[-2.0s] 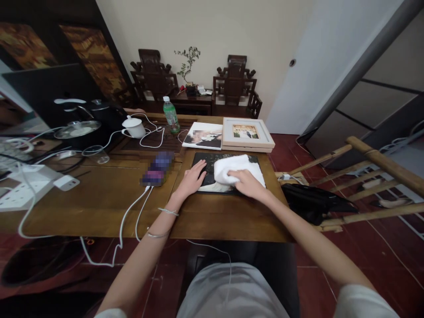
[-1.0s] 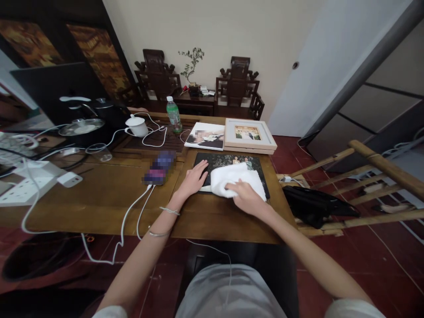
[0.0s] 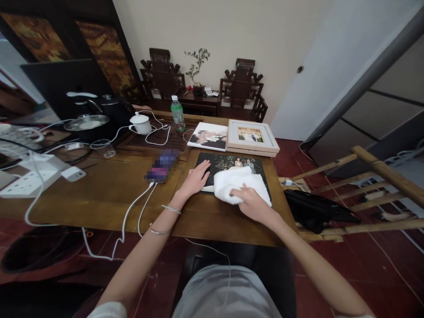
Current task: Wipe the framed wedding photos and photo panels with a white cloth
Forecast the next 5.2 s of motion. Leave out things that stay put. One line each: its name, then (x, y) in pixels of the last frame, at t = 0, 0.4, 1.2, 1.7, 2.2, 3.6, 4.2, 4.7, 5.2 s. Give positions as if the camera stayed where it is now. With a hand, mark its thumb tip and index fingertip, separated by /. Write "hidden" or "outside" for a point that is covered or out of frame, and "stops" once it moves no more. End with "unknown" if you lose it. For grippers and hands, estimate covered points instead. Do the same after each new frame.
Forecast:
white cloth: (240, 185) (226, 164) (238, 159) (217, 155) (264, 167) (261, 193) (245, 156) (246, 191) (239, 155)
left hand: (209, 172)/(213, 164) (201, 162)/(207, 155) (210, 173)/(214, 165) stops
right hand: (245, 203)/(226, 200) (221, 174)/(209, 169) (236, 169)/(224, 163) (210, 158)/(201, 154) (265, 178)/(254, 174) (269, 216)/(251, 211) (244, 165)/(233, 163) (252, 212)/(233, 207) (237, 162)/(225, 159)

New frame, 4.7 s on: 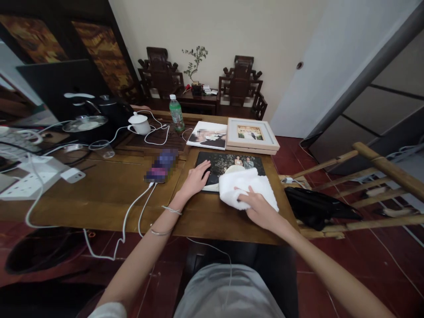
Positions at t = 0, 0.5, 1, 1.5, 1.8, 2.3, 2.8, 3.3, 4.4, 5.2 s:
white cloth: (246, 189) (239, 153) (234, 187) (233, 153) (233, 168) (239, 166) (222, 179) (241, 158) (260, 179) (257, 160)
right hand: (253, 210)/(233, 206) (237, 161)/(225, 158) (237, 209)/(218, 205) (227, 160)/(216, 155) (232, 184)/(218, 180) (237, 177)/(224, 173) (225, 199)/(209, 201) (237, 166)/(225, 162) (266, 199)/(250, 195) (259, 172)/(248, 170)

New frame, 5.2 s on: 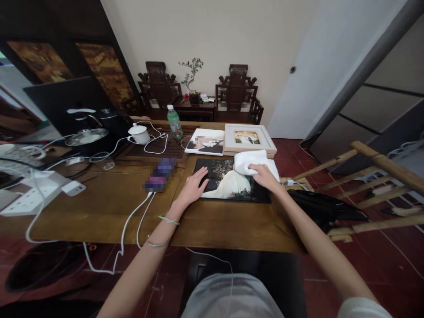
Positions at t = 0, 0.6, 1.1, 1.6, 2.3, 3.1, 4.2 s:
white cloth: (255, 164) (250, 177) (245, 173) (239, 172) (237, 193) (223, 189) (233, 158)
right hand: (257, 176)/(246, 174) (255, 192)/(243, 193) (244, 188)/(230, 184) (240, 184)/(226, 183) (244, 215)/(225, 214) (231, 207)/(214, 213) (230, 162)/(221, 162)

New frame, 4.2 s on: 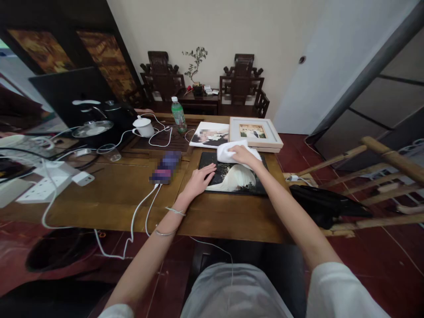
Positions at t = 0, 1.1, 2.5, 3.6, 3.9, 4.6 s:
white cloth: (238, 152) (256, 154) (261, 159) (244, 153) (248, 175) (238, 153)
left hand: (214, 174)/(218, 169) (208, 170)/(212, 163) (208, 171)/(212, 162) unknown
right hand: (235, 157)/(226, 156) (259, 159)/(251, 159) (265, 168)/(256, 168) (245, 157)/(235, 158) (250, 192)/(235, 191) (237, 157)/(230, 158)

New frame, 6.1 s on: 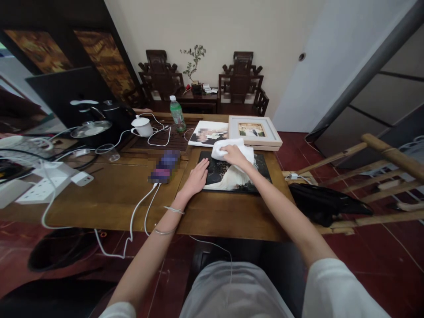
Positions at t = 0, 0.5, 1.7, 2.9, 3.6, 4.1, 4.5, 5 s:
white cloth: (233, 151) (234, 186) (243, 165) (264, 166) (255, 158) (257, 163) (258, 186) (243, 151)
right hand: (228, 156)/(219, 156) (236, 205)/(220, 205) (244, 174)/(231, 172) (268, 180)/(258, 179) (259, 164)/(251, 165) (262, 175)/(253, 176) (265, 203)/(254, 207) (243, 154)/(235, 156)

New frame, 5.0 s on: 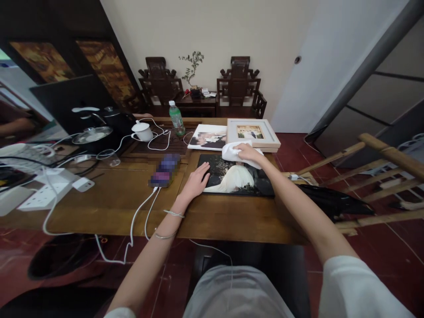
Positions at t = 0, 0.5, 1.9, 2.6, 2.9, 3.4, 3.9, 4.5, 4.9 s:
white cloth: (241, 153) (246, 185) (235, 175) (231, 174) (232, 184) (222, 172) (245, 165) (223, 152) (257, 157)
left hand: (209, 174)/(213, 166) (209, 174)/(212, 166) (207, 173)/(211, 165) (206, 173)/(211, 165) (206, 173)/(210, 165) (199, 164)/(204, 156) (211, 174)/(214, 167) stops
right hand: (242, 156)/(234, 158) (250, 204)/(234, 206) (237, 188)/(221, 188) (229, 193)/(215, 188) (235, 200)/(221, 200) (220, 191)/(206, 189) (246, 177)/(233, 176) (218, 157)/(210, 155) (257, 163)/(248, 160)

